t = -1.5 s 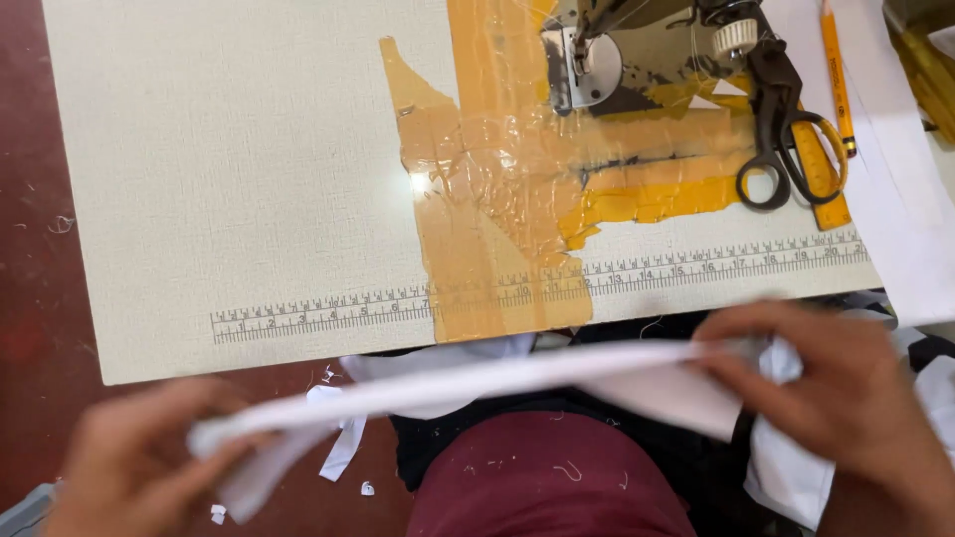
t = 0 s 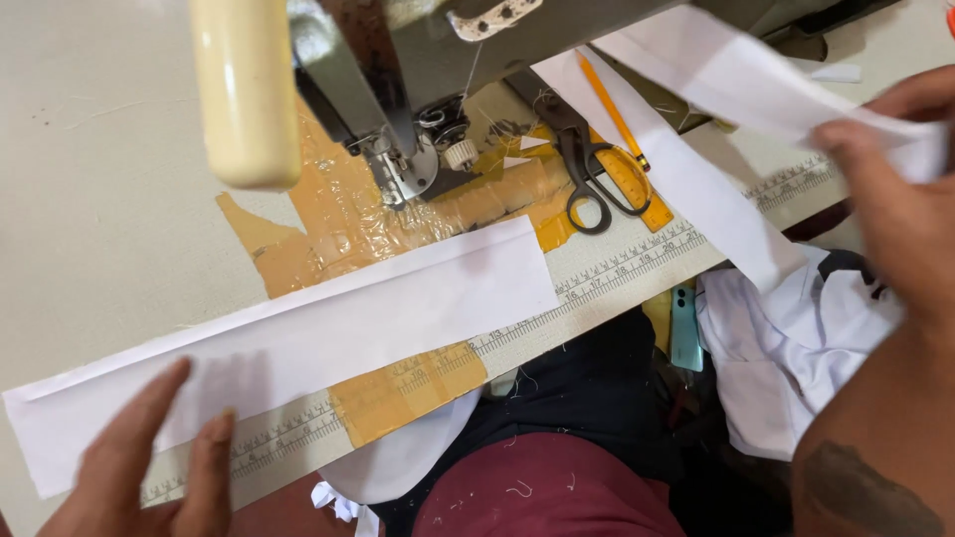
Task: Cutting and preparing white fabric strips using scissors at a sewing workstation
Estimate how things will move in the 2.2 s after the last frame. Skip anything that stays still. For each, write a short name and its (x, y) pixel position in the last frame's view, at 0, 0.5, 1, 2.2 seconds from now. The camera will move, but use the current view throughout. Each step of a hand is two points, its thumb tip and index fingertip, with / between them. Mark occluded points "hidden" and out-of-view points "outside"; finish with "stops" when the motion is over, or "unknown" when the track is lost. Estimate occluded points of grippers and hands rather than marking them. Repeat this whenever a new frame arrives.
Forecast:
narrow white fabric strip: (776, 92) (600, 242) (392, 419) (315, 349)
left hand: (220, 423)/(179, 362) (643, 459)/(667, 430) (187, 517)/(186, 504) (43, 426)/(27, 438)

